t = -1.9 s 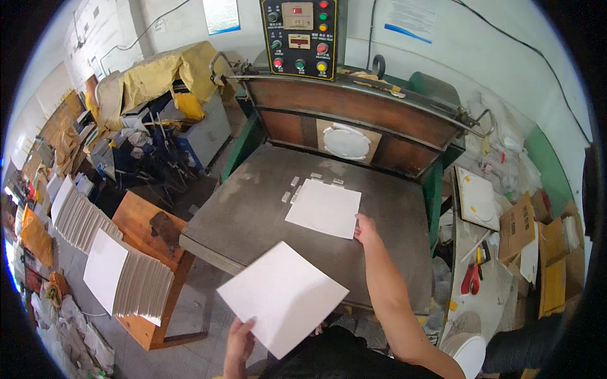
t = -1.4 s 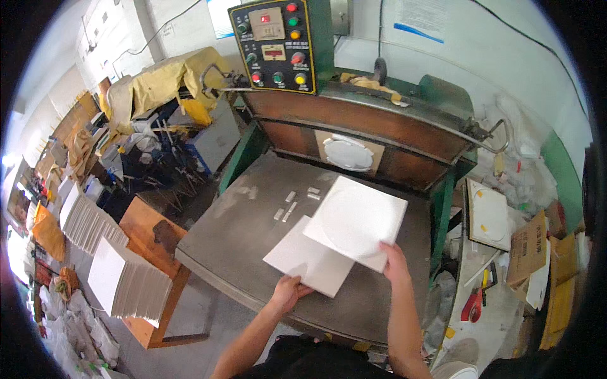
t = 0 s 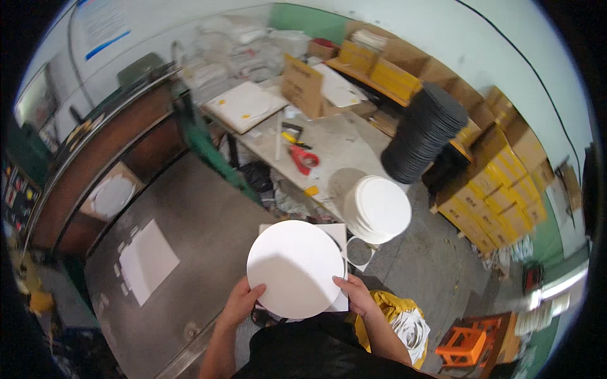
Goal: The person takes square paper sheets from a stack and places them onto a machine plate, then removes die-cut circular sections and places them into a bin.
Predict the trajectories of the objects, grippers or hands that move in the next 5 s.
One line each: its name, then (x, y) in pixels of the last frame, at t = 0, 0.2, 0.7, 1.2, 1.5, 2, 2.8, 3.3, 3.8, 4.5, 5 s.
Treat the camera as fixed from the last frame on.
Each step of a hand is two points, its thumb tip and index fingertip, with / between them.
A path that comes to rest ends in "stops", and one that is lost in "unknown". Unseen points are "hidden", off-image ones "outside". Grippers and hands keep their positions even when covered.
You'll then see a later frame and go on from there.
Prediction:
white paper sheet with round cut-out disc: (296, 269) (333, 241) (384, 205) stops
white paper sheet with round cut-out disc: (149, 261) (149, 261) (149, 261) (149, 261) (149, 261) (149, 261) (149, 261) (149, 261) (139, 257) (245, 240) (273, 258)
white paper sheet with round cut-out disc: hidden hidden hidden hidden hidden hidden hidden (194, 369) (178, 310) (142, 260) (142, 260)
white paper frame offcut: hidden (355, 316) (451, 315) (416, 320) hidden hidden hidden hidden hidden hidden hidden
left hand: (263, 283)/(267, 275) (298, 257)/(301, 251) (362, 215)/(360, 215) (356, 221)/(350, 221) (257, 308)/(252, 303) unknown
right hand: (340, 280)/(332, 279) (393, 284)/(386, 284) (430, 319)/(436, 317) (366, 308)/(364, 311) (357, 281)/(358, 284) (283, 288)/(286, 286) (279, 303)/(282, 299) (164, 233)/(169, 231) (159, 236)/(160, 238) (288, 237)/(284, 230) (319, 266)/(315, 261)

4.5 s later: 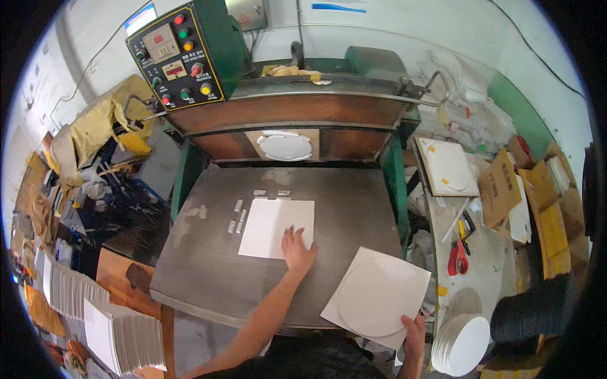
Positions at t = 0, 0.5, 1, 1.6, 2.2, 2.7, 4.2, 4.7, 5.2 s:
white paper sheet with round cut-out disc: (377, 297) (384, 330) (416, 343) (470, 344) stops
white paper sheet with round cut-out disc: (275, 227) (275, 228) (275, 228) (275, 228) (275, 228) (275, 228) (275, 228) (276, 220) (376, 254)
white paper sheet with round cut-out disc: (100, 335) (100, 335) (100, 335) (100, 335) (100, 335) (105, 339) (225, 330) (267, 306) (272, 229)
left hand: (306, 245)/(297, 230) (332, 263)/(333, 256) (385, 328)/(390, 323) (455, 345)/(453, 341) (338, 336)/(336, 327) (120, 370)/(119, 371) (204, 358)/(206, 344) (261, 336)/(266, 327) (275, 253)/(279, 251)
right hand: (404, 320)/(405, 310) (401, 360)/(401, 353) outside outside (395, 362)/(393, 362) (337, 342)/(338, 342) (319, 238)/(322, 233) (302, 219)/(300, 219) (403, 279)/(401, 271)

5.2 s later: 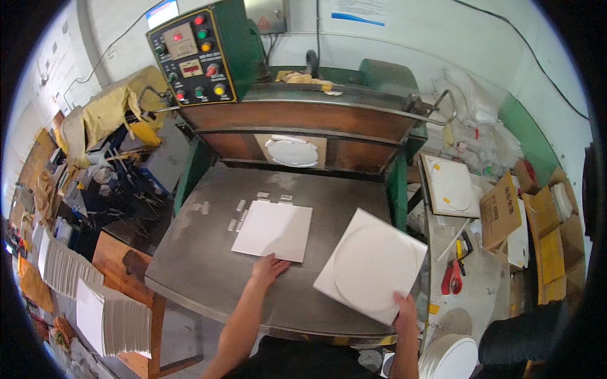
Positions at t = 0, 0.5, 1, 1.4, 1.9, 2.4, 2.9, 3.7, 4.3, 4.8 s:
white paper sheet with round cut-out disc: (372, 266) (380, 320) (370, 356) (427, 365) (454, 364) (457, 359) stops
white paper sheet with round cut-out disc: (90, 316) (90, 316) (90, 316) (90, 316) (90, 316) (90, 316) (90, 316) (94, 345) (184, 326) (242, 320)
left hand: (273, 254)/(277, 254) (312, 244)/(306, 226) (336, 331)/(345, 328) (400, 347)/(407, 342) (440, 357)/(440, 352) (382, 355)/(383, 348) (119, 357)/(120, 354) (101, 366)/(100, 357) (170, 342)/(173, 329) (230, 343)/(235, 335)
right hand: (395, 294)/(394, 286) (389, 355)/(395, 346) outside outside outside outside (346, 354)/(348, 355) (332, 359)/(332, 361) (313, 304)/(304, 290) (304, 229)/(305, 230)

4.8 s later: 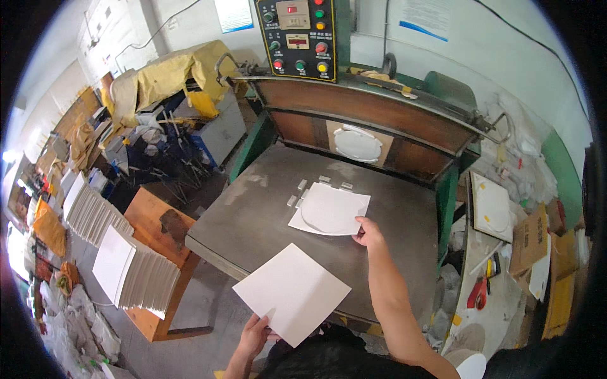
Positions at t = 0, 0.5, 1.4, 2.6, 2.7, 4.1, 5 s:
white paper sheet with round cut-out disc: (331, 209) (404, 229) (397, 349) outside (464, 377) stops
white paper sheet with round cut-out disc: (291, 293) (327, 213) (340, 202) stops
white paper sheet with round cut-out disc: (113, 263) (113, 263) hidden hidden hidden (114, 303) (252, 280)
left hand: (266, 317)/(271, 310) (325, 237)/(328, 233) (389, 276)/(390, 276) (450, 375)/(447, 371) (449, 376)/(446, 371) (117, 329)/(122, 321) (217, 302)/(222, 288)
right hand: (356, 218)/(356, 220) (425, 266)/(424, 257) outside outside outside (345, 359)/(346, 359) (383, 235)/(378, 227)

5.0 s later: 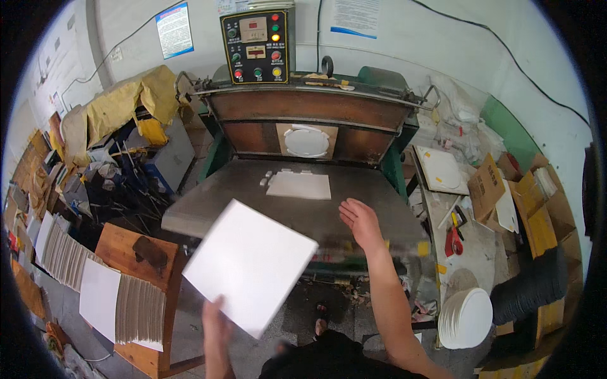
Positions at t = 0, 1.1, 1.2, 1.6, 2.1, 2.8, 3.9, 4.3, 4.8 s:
white paper sheet with round cut-out disc: (300, 185) (397, 237) (406, 259) (398, 280) (404, 296) (413, 341) (483, 312) (477, 313) (477, 313)
white paper sheet with round cut-out disc: (249, 266) (302, 203) (308, 199) (300, 202) (301, 195) stops
left hand: (221, 297)/(221, 286) (298, 228)/(298, 228) (315, 226)/(302, 218) (333, 213)/(329, 202) (372, 271)/(376, 278) (398, 314)/(398, 309) (463, 305)/(462, 301) (457, 312)/(455, 310) (193, 303)/(190, 299)
right hand: (354, 201)/(348, 198) (422, 265)/(420, 260) (425, 282)/(425, 276) (415, 316)/(418, 308) (409, 336)/(409, 329) (407, 368)/(403, 362) outside outside (378, 334)/(377, 336)

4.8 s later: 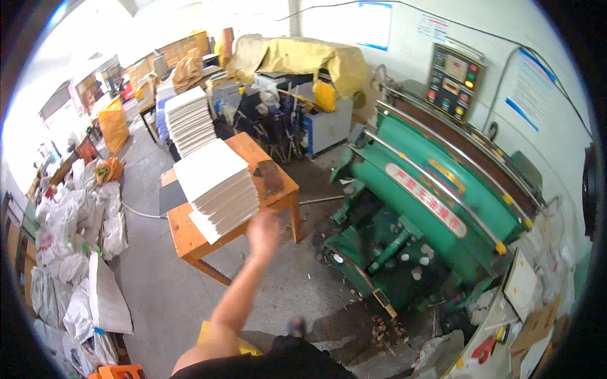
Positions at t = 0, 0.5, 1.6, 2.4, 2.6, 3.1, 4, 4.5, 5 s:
white paper sheet with round cut-out disc: (400, 212) (400, 212) (433, 220) (439, 310) (424, 317) (422, 333) outside outside hidden
white square paper sheet: (210, 168) (183, 186) (383, 233) (395, 222) (393, 219) (407, 218) hidden hidden hidden
left hand: (270, 229)/(271, 225) (164, 211)/(166, 210) (372, 242)/(375, 243) (414, 245)/(412, 232) (408, 239)/(404, 225) (393, 226)/(391, 228) outside outside (230, 225)/(231, 222)
right hand: (369, 370)/(366, 372) (337, 329)/(339, 327) (443, 253)/(441, 249) (433, 343)/(436, 343) (416, 351)/(419, 351) (408, 371)/(410, 367) outside outside (366, 376)/(362, 378)

